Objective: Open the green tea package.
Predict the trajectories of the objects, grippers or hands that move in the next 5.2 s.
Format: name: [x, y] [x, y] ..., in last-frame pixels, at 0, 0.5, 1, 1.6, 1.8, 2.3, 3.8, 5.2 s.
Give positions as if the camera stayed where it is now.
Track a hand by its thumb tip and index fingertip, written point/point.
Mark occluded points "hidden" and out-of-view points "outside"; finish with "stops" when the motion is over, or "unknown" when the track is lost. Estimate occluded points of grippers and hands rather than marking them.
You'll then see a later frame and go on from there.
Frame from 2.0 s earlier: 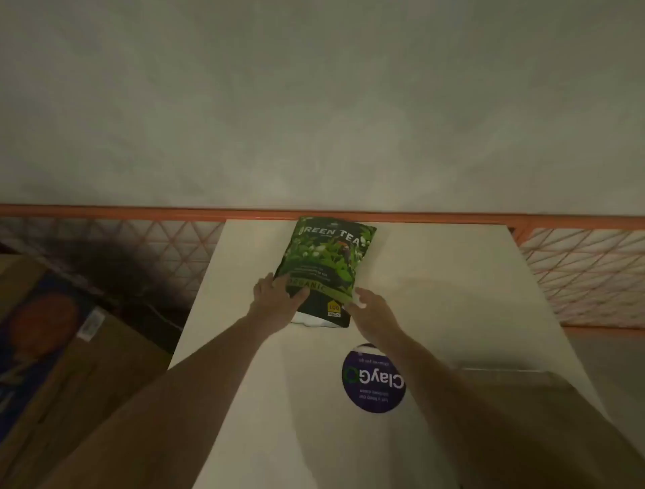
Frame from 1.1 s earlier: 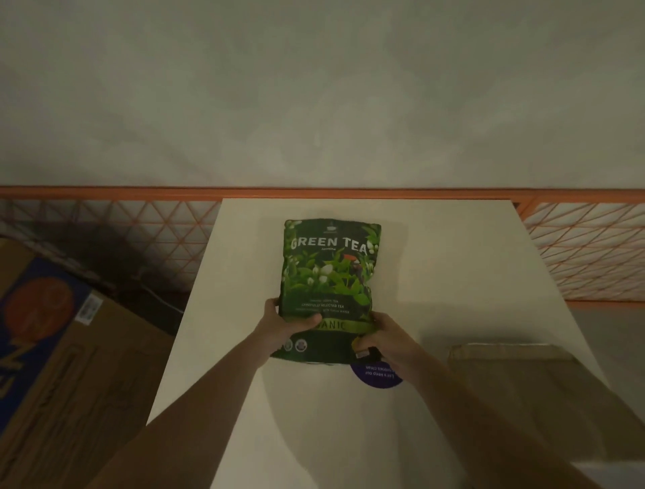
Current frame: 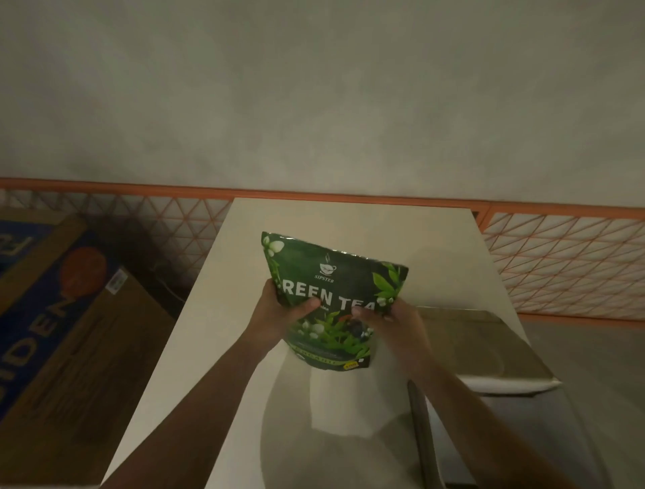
green tea pouch: [332, 305] [342, 320] [329, 322] [328, 322] [327, 320] [330, 319] [337, 317] [340, 338]
left hand: [325, 304]/[299, 280] [334, 306]/[312, 272] [339, 302]/[331, 307] [335, 306]/[337, 321] [327, 315]/[337, 331] [336, 315]/[339, 335] [332, 300]/[337, 317] [324, 272]/[333, 291]
right hand: [352, 310]/[355, 296] [376, 306]/[368, 308] [352, 320]/[345, 327] [346, 320]/[333, 328] [342, 325]/[331, 330] [348, 324]/[340, 338] [351, 318]/[339, 316] [350, 312]/[331, 310]

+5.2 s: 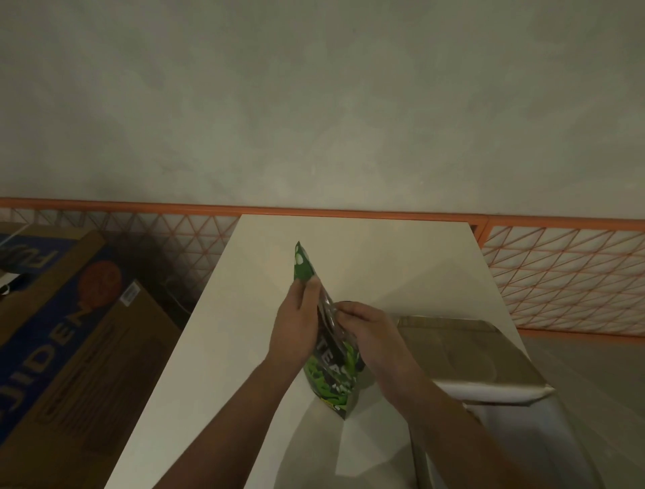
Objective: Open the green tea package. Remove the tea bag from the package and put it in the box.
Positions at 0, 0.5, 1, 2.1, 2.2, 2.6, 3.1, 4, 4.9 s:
green tea pouch: [330, 338] [330, 341] [331, 340] [339, 338] [343, 340] [336, 338] [339, 337] [348, 323] [365, 341]
left hand: [315, 276]/[324, 295] [318, 276]/[324, 299] [316, 260]/[319, 284] [317, 268]/[312, 284] [330, 289]/[312, 285] [289, 289]/[278, 278] [316, 279]/[319, 264] [327, 314]/[312, 259] [341, 284]/[340, 273]
right hand: [339, 313]/[321, 311] [333, 300]/[322, 295] [335, 303]/[322, 306] [357, 287]/[351, 285] [355, 287]/[351, 283] [371, 289]/[376, 287] [354, 300]/[363, 300] [365, 316]/[381, 278] [389, 323]/[399, 281]

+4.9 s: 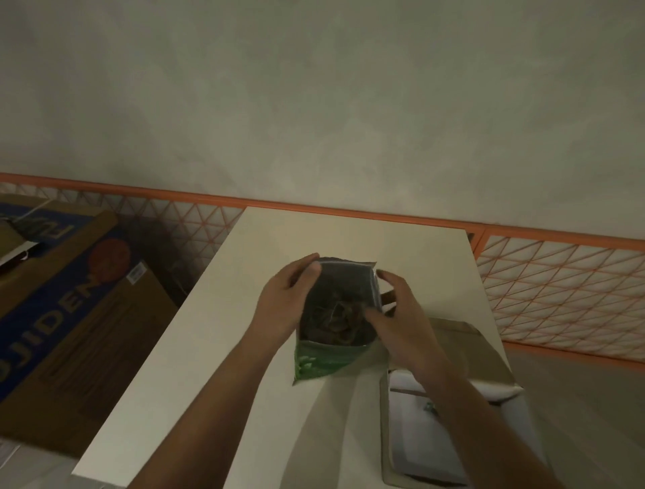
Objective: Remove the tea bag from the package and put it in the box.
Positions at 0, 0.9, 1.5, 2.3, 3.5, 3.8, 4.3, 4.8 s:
green tea pouch: [336, 319] [312, 339] [313, 326] [320, 368] [334, 375] [334, 380] [356, 360] [359, 364]
pyramid tea bag: hidden hidden hidden [310, 388] [338, 424] [353, 415] [420, 418] [400, 449]
pyramid tea bag: hidden hidden hidden hidden hidden [337, 399] [348, 379] [352, 384]
left hand: [317, 263]/[320, 256] [276, 302]/[333, 311] [304, 294]/[335, 298] [292, 351]/[335, 350] [314, 367]/[354, 372] [308, 366]/[352, 374] [329, 348]/[358, 358] [331, 353]/[364, 362]
right hand: [360, 304]/[374, 268] [318, 291]/[312, 286] [323, 295]/[315, 286] [330, 348]/[325, 333] [332, 422]/[337, 401] [360, 395]/[357, 399] [428, 394]/[435, 400] [411, 407]/[420, 405]

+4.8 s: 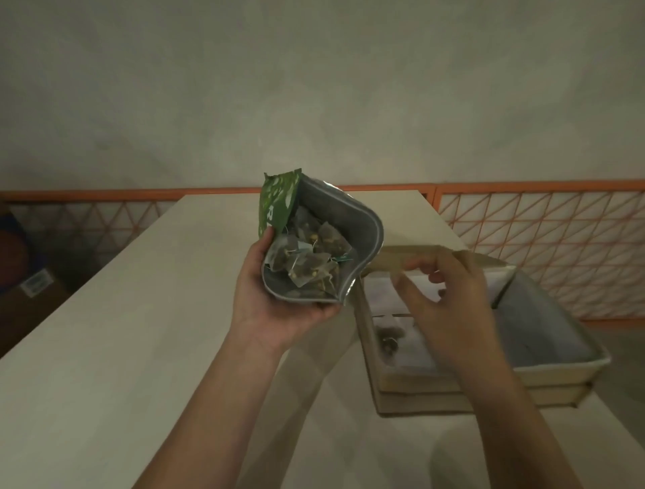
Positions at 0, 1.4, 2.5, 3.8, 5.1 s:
green tea pouch: [316, 238] [333, 241] [328, 243] [331, 237] [333, 239]
pyramid tea bag: hidden [330, 273] [354, 279] hidden hidden
pyramid tea bag: hidden hidden hidden [331, 276] [407, 355]
left hand: [279, 229]/[323, 233] [297, 228]/[342, 236] [289, 232]/[344, 239] [293, 228]/[341, 232] [296, 229]/[344, 232]
right hand: [393, 276]/[402, 265] [395, 280]/[399, 281] [355, 279]/[366, 288] [358, 307]/[362, 302] [406, 268]/[404, 268]

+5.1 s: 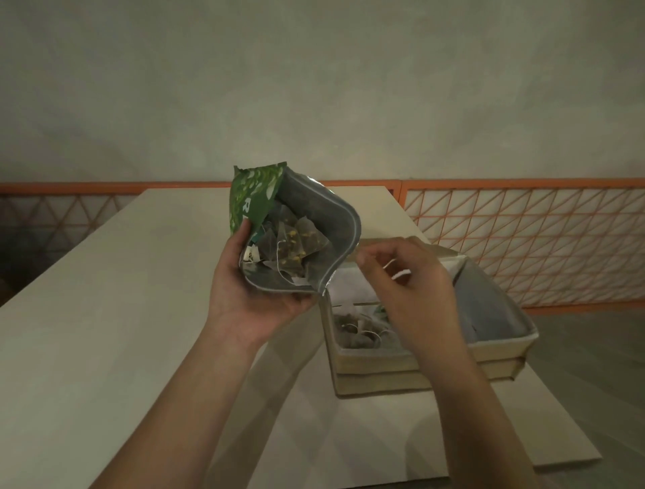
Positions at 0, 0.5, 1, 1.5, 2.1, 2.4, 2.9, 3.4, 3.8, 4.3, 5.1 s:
green tea pouch: [292, 230] [284, 226] [288, 225] [292, 221] [285, 221] [280, 220] [281, 222] [290, 220] [286, 220] [282, 220] [289, 224]
pyramid tea bag: [290, 252] [289, 248] [322, 233] [367, 282] hidden hidden hidden hidden hidden hidden hidden
pyramid tea bag: [310, 237] [309, 237] [307, 236] [306, 236] [295, 236] [291, 236] [322, 241] [366, 289] hidden hidden hidden
pyramid tea bag: hidden hidden [283, 264] [282, 262] [284, 263] [272, 263] [280, 262] [281, 258] [280, 259] [273, 268] [367, 296]
left hand: [255, 220]/[304, 224] [251, 220]/[302, 224] [256, 222]/[304, 228] [252, 225]/[295, 226] [253, 224]/[296, 221] [247, 227]/[290, 221] [249, 224]/[293, 223] [249, 228]/[293, 228] [247, 226]/[294, 227] [239, 228]/[286, 219] [244, 230]/[292, 234]
right hand: [360, 256]/[358, 256] [280, 243]/[289, 227] [319, 223]/[331, 224] [367, 260]/[370, 259] [307, 245]/[303, 237] [293, 244]/[296, 220] [311, 240]/[311, 232] [352, 272]/[358, 270] [310, 245]/[307, 235] [264, 262]/[278, 255] [364, 283]/[369, 295]

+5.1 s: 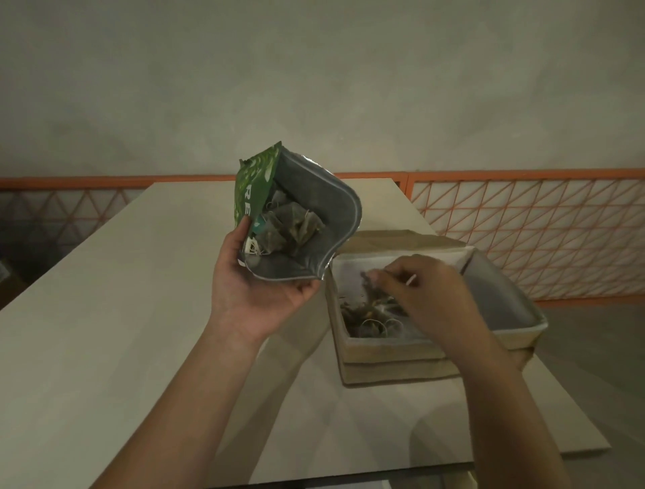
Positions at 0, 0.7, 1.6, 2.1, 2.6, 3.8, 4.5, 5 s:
green tea pouch: [295, 214] [300, 222] [274, 236] [289, 229] [302, 226] [300, 229] [304, 226] [305, 227]
pyramid tea bag: hidden hidden hidden [300, 263] [397, 230] hidden hidden hidden
pyramid tea bag: hidden hidden hidden [277, 272] [290, 266] [296, 274] [419, 246] [362, 314]
left hand: [251, 221]/[299, 224] [260, 219]/[307, 224] [254, 218]/[301, 222] [253, 218]/[299, 224] [264, 217]/[309, 221] [265, 221]/[311, 222] [269, 219]/[314, 216] [271, 218]/[316, 214]
right hand: [371, 272]/[376, 285] [343, 196]/[351, 152] [293, 174]/[288, 149] [294, 263]/[317, 243] [386, 239]/[399, 239] [283, 280]/[297, 270] [418, 246]/[437, 240] [381, 281]/[384, 264]

